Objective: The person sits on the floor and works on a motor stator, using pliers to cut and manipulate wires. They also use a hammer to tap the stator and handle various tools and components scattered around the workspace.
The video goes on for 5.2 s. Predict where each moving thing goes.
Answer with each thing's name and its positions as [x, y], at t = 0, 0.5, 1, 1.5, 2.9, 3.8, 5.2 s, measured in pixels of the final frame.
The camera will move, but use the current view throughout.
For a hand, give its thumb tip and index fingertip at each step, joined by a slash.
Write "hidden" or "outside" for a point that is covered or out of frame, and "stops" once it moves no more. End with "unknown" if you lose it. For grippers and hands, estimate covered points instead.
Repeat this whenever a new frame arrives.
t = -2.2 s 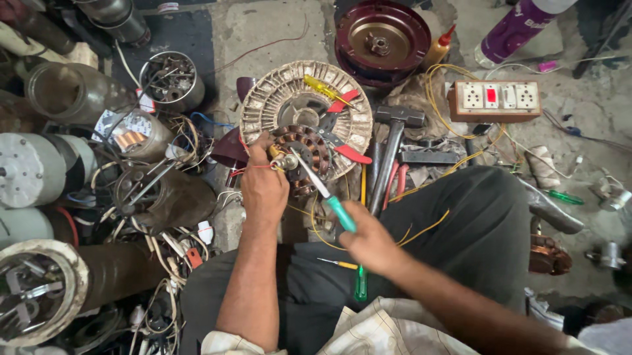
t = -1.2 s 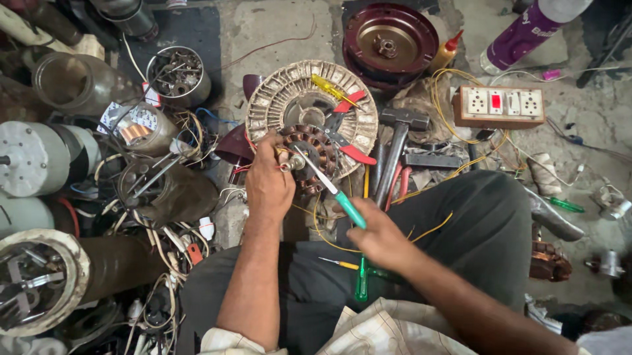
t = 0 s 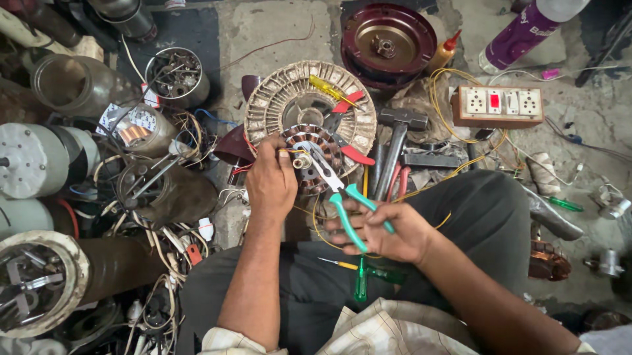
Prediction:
teal-handled long-nose pliers: [342, 192] [346, 190] [341, 190] [345, 185] [343, 189] [344, 188] [360, 139]
small connector with coloured wires: [286, 152] [286, 153] [282, 150] [280, 150] [272, 155] [272, 151] [269, 150]
left hand: [283, 151]/[280, 143] [283, 152]/[276, 141] [278, 150]/[273, 143] [273, 149]/[269, 143] [263, 156]/[274, 149] [265, 148]/[268, 143] [252, 127]/[265, 133]
right hand: [373, 219]/[343, 207] [361, 222]/[352, 197] [367, 219]/[344, 210] [361, 213]/[353, 193] [377, 213]/[350, 208] [374, 212]/[349, 207] [389, 178]/[370, 148]

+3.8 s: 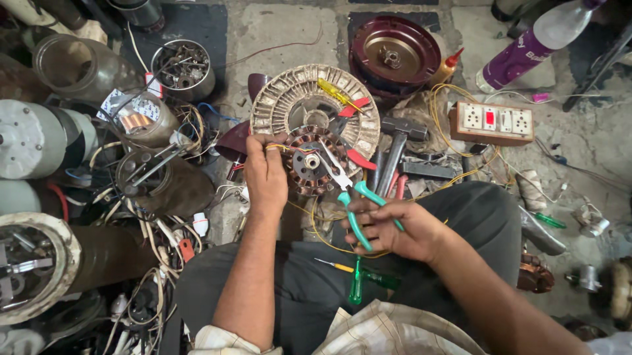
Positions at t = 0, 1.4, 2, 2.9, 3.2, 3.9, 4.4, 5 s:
teal-handled long-nose pliers: [349, 188] [369, 141] [327, 97] [318, 99] stops
red-handled wire cutters: [345, 133] [345, 133] [345, 133] [345, 133] [342, 140] [397, 137] [286, 196] [284, 184]
left hand: [271, 144]/[273, 140] [258, 123]/[270, 130] [238, 119]/[258, 121] [244, 119]/[258, 129] [252, 121]/[263, 128] [264, 131]/[268, 133] [266, 139]/[270, 134] [266, 140]/[269, 135]
right hand: [374, 214]/[350, 208] [390, 182]/[373, 152] [339, 120]/[343, 98] [359, 160]/[353, 87] [357, 162]/[365, 105] [404, 163]/[414, 126] [292, 205]/[276, 205] [291, 187]/[277, 194]

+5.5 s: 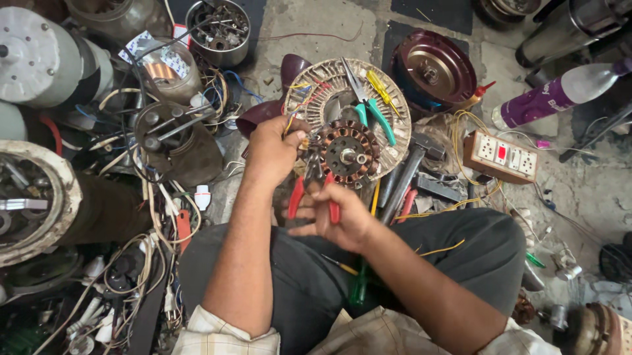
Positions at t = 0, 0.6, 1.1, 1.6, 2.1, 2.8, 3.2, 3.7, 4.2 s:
copper-wound motor stator: [345, 154] [345, 154] [345, 154] [345, 154] [345, 154] [345, 154] [332, 165] [331, 163] [326, 160]
red-handled wire cutters: [314, 183] [323, 183] [353, 248] [350, 293] [341, 288] [329, 281] stops
small connector with coloured wires: [301, 142] [300, 139] [291, 120] [290, 129] [457, 251] hidden hidden hidden hidden
left hand: [302, 134]/[305, 130] [299, 129]/[304, 126] [287, 111]/[292, 106] [280, 120]/[289, 110] [469, 236]/[469, 212] [311, 213]/[303, 187] [341, 188]/[335, 152] [342, 181]/[338, 158] [339, 181]/[335, 160]
right hand: [319, 192]/[311, 195] [325, 183]/[304, 186] [368, 279]/[337, 246] [360, 332]/[359, 273] [450, 258]/[449, 232] [558, 304]/[550, 309] [543, 301]/[556, 308] [542, 301]/[558, 301] [536, 302]/[552, 301]

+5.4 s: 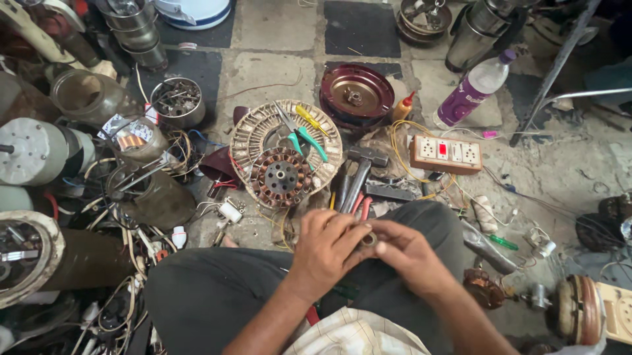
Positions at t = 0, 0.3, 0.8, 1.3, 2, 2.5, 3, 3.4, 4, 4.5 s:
copper-wound motor stator: [281, 177] [281, 177] [281, 177] [281, 177] [281, 177] [278, 171] [330, 170] [392, 166] stops
cream plastic spool: [286, 148] [286, 148] [286, 148] [286, 148] [286, 148] [286, 148] [276, 143] [280, 138] [260, 98] [261, 98]
small metal washer: [368, 240] [371, 166] [374, 90] [367, 89] hidden hidden hidden hidden hidden hidden
left hand: [370, 253]/[365, 226] [350, 240]/[343, 205] [168, 189]/[161, 184] [173, 184]/[170, 180] [232, 179]/[230, 173] [244, 184]/[247, 180] [229, 164]/[243, 156] [231, 154]/[243, 148] [212, 112]/[224, 107] [314, 162]/[314, 157]
right hand: [379, 242]/[367, 225] [359, 209]/[353, 209] [377, 83]/[381, 85] [372, 84]/[376, 83] [347, 105]/[346, 100] [264, 179]/[262, 157] [332, 146]/[330, 140] [403, 142]/[400, 142] stops

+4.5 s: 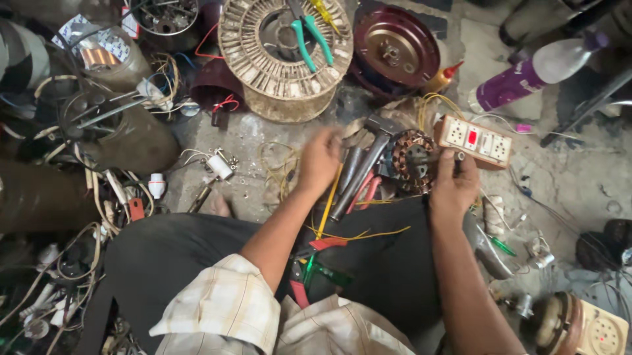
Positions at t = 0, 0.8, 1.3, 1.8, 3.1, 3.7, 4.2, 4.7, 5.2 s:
copper-wound motor stator: [415, 161] [420, 169] [415, 168] [408, 169] [456, 257] [450, 254] [448, 258] [455, 259] [456, 256]
maroon motor cover: [394, 49] [394, 49] [394, 49] [394, 49] [394, 49] [411, 36] [250, 37] [253, 42] [253, 42]
dark metal pipe: [350, 168] [308, 148] [242, 182] [346, 213] [495, 218] [494, 221] [487, 217] [505, 216] [508, 211]
left hand: [332, 141]/[333, 134] [294, 139]/[287, 139] [237, 131]/[236, 139] [370, 190]/[354, 171] [355, 131]/[350, 119] [386, 62]/[371, 51] [232, 70]/[220, 59] [206, 84]/[208, 88] [235, 182]/[218, 151]
right hand: [449, 151]/[446, 148] [467, 162]/[461, 154] [462, 159]/[453, 159] [455, 154]/[445, 157] [480, 237]/[479, 225] [476, 240]/[477, 221] [475, 238]/[474, 225] [484, 235]/[482, 224] [487, 229]/[486, 223]

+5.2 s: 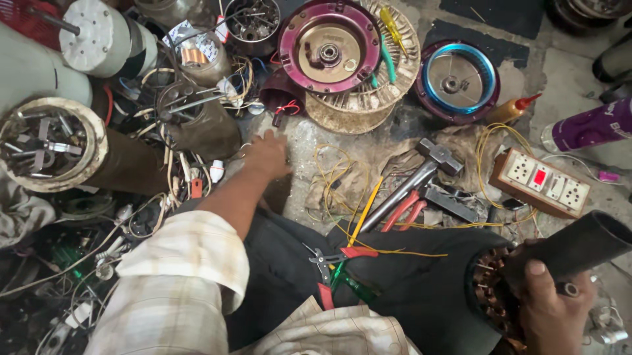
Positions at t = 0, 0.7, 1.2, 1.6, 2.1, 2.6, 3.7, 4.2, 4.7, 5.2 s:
copper-wound motor stator: [497, 288] [506, 295] [510, 298] [510, 300] [508, 291] [491, 284] [493, 283] [493, 288] [492, 284] [500, 297]
dark metal pipe: [568, 250] [560, 262] [567, 267] [564, 279] [586, 262] [555, 244] [557, 245] [559, 247] [550, 247] [568, 265]
white capacitor with leads: hidden hidden [357, 161] [476, 85] [455, 91] stops
left hand: [287, 172]/[278, 143] [289, 176]/[292, 152] [384, 149]/[380, 141] [492, 91]/[488, 83] [315, 141]/[311, 144] [278, 156]/[279, 151] [283, 156]/[286, 155] [268, 111]/[273, 107] [261, 144]/[260, 143] [273, 152]/[268, 148]
right hand: [535, 261]/[535, 256] [525, 275]/[529, 263] [533, 283]/[536, 269] [528, 293]/[531, 274] [549, 280]/[540, 262] [525, 257]/[525, 252] [529, 257]/[527, 251] [532, 257]/[526, 249] [531, 256]/[524, 251] [528, 279]/[528, 268]

